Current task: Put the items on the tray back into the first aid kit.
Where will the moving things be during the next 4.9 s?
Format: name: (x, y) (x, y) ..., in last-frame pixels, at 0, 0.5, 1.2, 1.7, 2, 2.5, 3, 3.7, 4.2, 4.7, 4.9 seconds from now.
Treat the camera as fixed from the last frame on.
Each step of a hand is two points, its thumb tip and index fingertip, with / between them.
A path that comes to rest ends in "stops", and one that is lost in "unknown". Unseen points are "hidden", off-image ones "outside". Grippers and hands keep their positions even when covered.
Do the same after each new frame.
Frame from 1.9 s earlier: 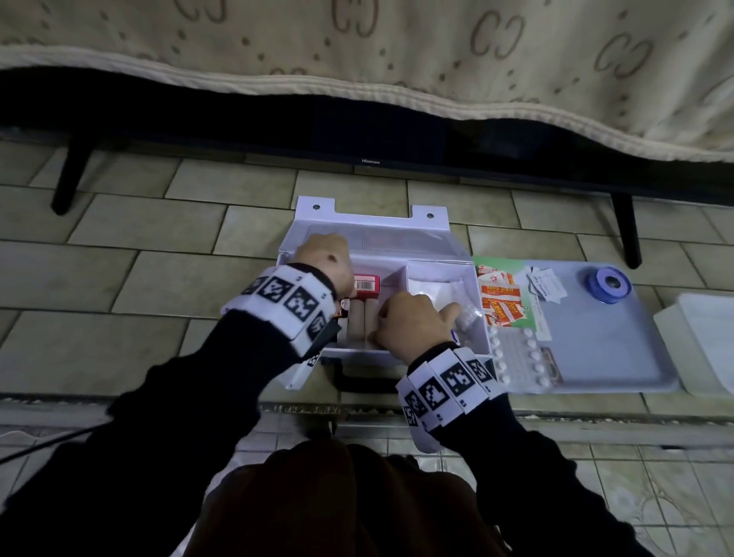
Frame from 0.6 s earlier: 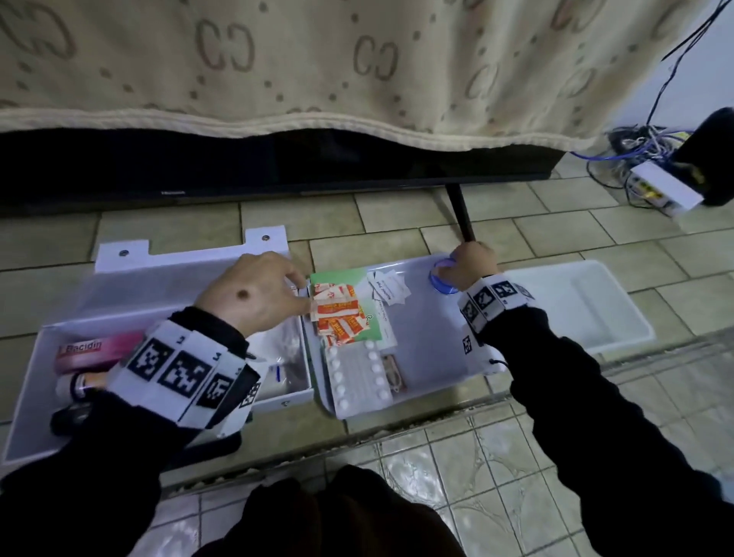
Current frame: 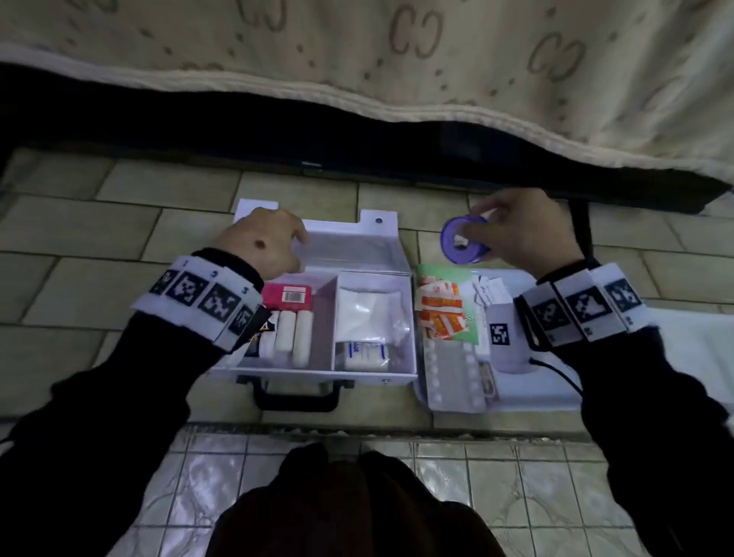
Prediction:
blue tape roll: (463, 240) (317, 299) stops
blister pack of round white pills: (454, 374) (454, 374) (454, 374) (454, 374) (454, 374) (447, 374) (514, 371) (396, 241) (286, 215) (265, 229) (247, 233)
silver blister pack of oval pills: hidden hidden hidden hidden hidden hidden (474, 376) (357, 252) (278, 238) (264, 254) (260, 263)
left hand: (303, 264)/(306, 240) (278, 268)/(299, 256) (280, 264)/(298, 253) (282, 270)/(295, 254) (307, 274)/(311, 251) (424, 320)/(428, 302) (425, 324)/(430, 311) (206, 299)/(236, 289) (259, 322)/(279, 280) (235, 328)/(265, 288) (237, 331)/(261, 295)
right hand: (456, 226)/(463, 214) (308, 277)/(325, 262) (307, 306)/(322, 272) (353, 275)/(360, 261) (490, 323)/(498, 326) (442, 359)/(467, 353) (503, 358)/(506, 364) (381, 240)/(372, 228) (285, 209)/(293, 209) (267, 225)/(275, 219) (258, 228)/(257, 226)

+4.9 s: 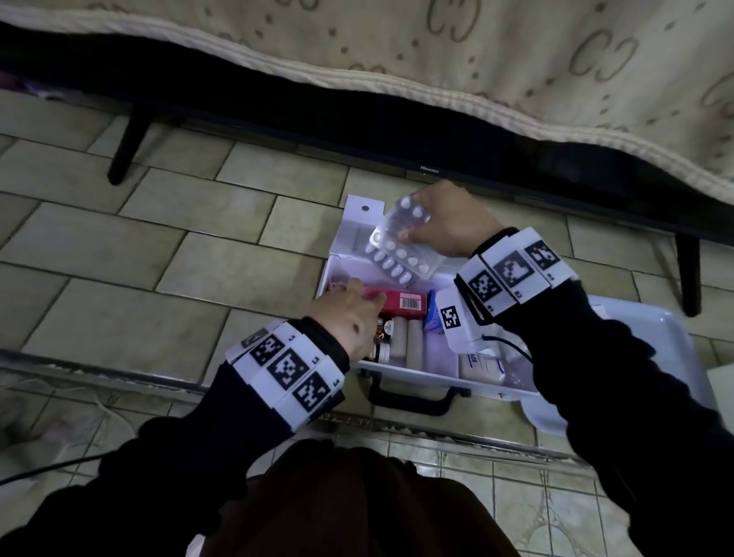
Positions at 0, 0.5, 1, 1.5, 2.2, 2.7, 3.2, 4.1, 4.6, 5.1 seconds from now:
blister pack of round white pills: (406, 235) (383, 241) (423, 246) (379, 259) (375, 271) (371, 276) stops
silver blister pack of oval pills: (390, 263) (371, 285) stops
small clear case: (588, 409) (588, 409) (588, 409) (588, 409) (588, 409) (588, 409) (577, 406) (455, 325) (441, 346) (428, 363)
left hand: (363, 326)/(379, 294) (320, 251)/(337, 250) (339, 275)/(371, 257) (333, 284)/(366, 263) (348, 260)/(365, 250) (396, 258)/(398, 255) (538, 390)/(543, 379) (404, 346)/(402, 368) unknown
right hand: (402, 230)/(400, 228) (393, 235)/(384, 235) (438, 235)/(436, 239) (393, 247)/(373, 240) (412, 267)/(395, 260) (610, 283)/(599, 273) (584, 393)/(594, 393) (447, 316)/(462, 308) unknown

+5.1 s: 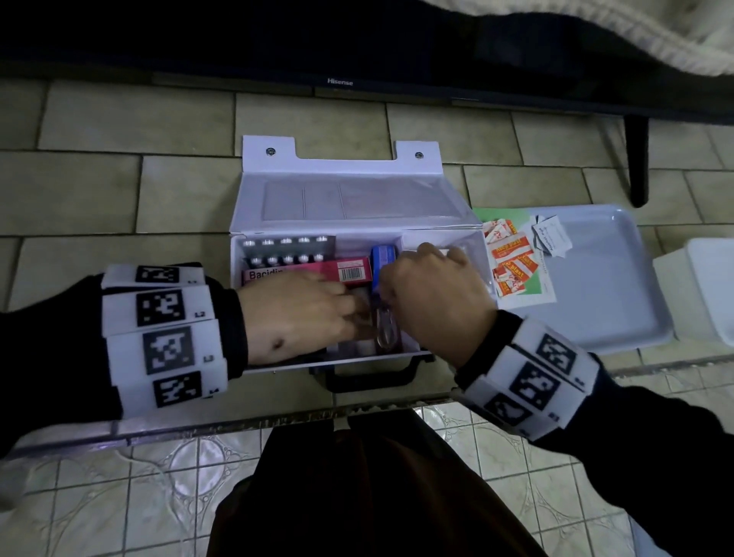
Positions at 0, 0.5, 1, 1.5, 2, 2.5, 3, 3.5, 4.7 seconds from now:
white first aid kit lid: (350, 195) (350, 195) (350, 195) (356, 193) (362, 174) (368, 158) (370, 159) (370, 161) (367, 166)
orange adhesive bandage strip: hidden hidden hidden hidden hidden hidden (509, 246) (460, 104) (276, 141)
left hand: (342, 339)/(360, 337) (333, 345)/(343, 350) (337, 319)/(370, 332) (257, 199)/(238, 188) (256, 199)/(254, 188) (221, 34)/(236, 88) (206, 63)/(216, 121) (220, 107)/(227, 98) (220, 109)/(214, 91)
right hand: (393, 286)/(381, 282) (400, 283)/(382, 287) (408, 284)/(387, 284) (383, 338)/(392, 337) (407, 363)/(408, 372) (546, 231)/(536, 230) (522, 238)/(533, 235) (478, 82)/(478, 53) (269, 89)/(261, 94)

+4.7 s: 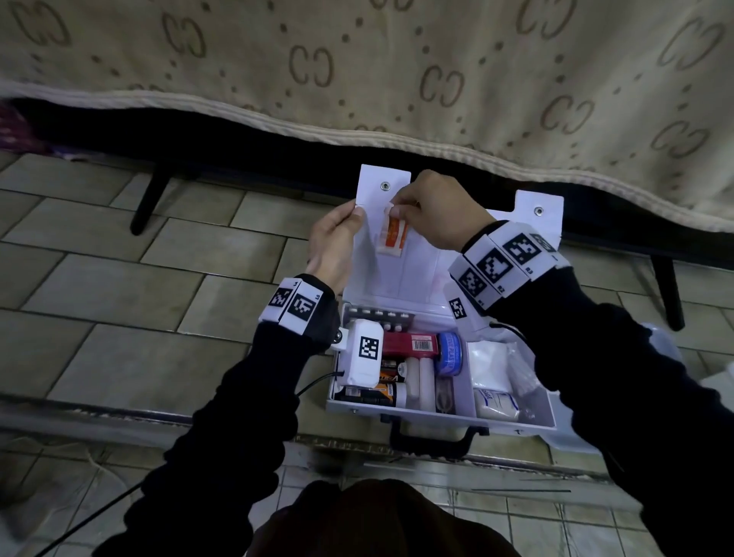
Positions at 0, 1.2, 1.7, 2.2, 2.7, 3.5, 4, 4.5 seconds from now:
orange adhesive bandage strip: (393, 232) (389, 250) (389, 255) (388, 259) (396, 269) stops
orange adhesive bandage strip: hidden hidden hidden hidden hidden (542, 338) (600, 313) (505, 237)
left hand: (362, 213)/(357, 205) (358, 215)/(356, 204) (358, 216)/(356, 205) (377, 218)/(363, 203) (422, 222)/(360, 173) (462, 206)/(449, 209) (461, 205)/(454, 208) (450, 209)/(448, 204)
right hand: (397, 205)/(389, 208) (433, 253)/(405, 243) (403, 242)/(387, 228) (401, 233)/(386, 234) (542, 253)/(539, 246) (544, 359)/(557, 334) (565, 309)/(589, 310) (508, 231)/(491, 225)

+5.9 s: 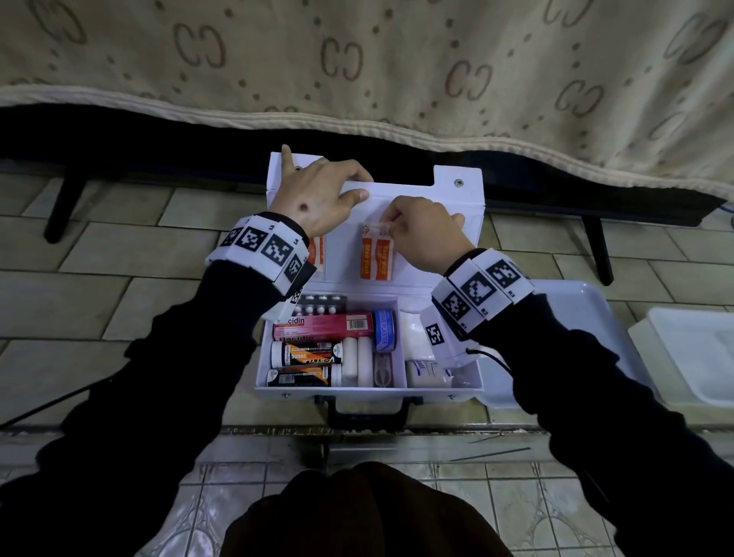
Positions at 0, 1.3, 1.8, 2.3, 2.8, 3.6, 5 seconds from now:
orange adhesive bandage strip: hidden hidden hidden (487, 299) (430, 193) (352, 211) (345, 249)
left hand: (365, 184)/(368, 179) (364, 183)/(366, 177) (378, 186)/(376, 183) (379, 190)/(375, 185) (352, 183)/(356, 190) (315, 176)/(345, 174) (343, 178)/(347, 180)
right hand: (394, 218)/(382, 221) (386, 226)/(383, 224) (508, 282)/(507, 285) (488, 301)/(494, 295) (419, 191)/(414, 182) (344, 204)/(346, 194) (355, 207)/(348, 208)

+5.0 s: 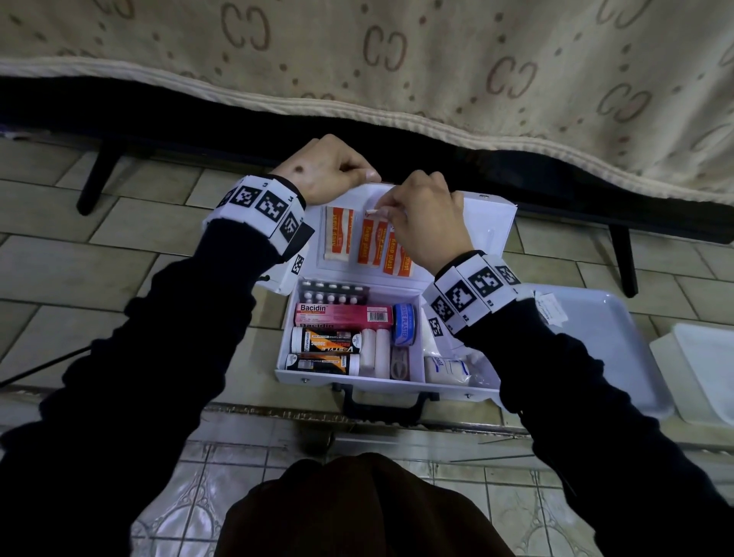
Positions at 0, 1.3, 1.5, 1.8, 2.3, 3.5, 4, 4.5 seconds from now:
orange adhesive bandage strip: hidden (510, 305) (510, 305) (502, 306) (549, 259) (434, 234) (432, 245) (430, 250)
left hand: (377, 169)/(379, 172) (433, 189)/(423, 190) (438, 192)/(425, 189) (441, 194)/(426, 189) (431, 192)/(427, 178) (413, 212)/(423, 177) stops
right hand: (387, 198)/(378, 200) (529, 228)/(503, 222) (519, 301)/(523, 294) (499, 321)/(509, 294) (523, 273)/(544, 261) (438, 215)/(432, 208) (441, 211)/(429, 213) (440, 216)/(424, 220)

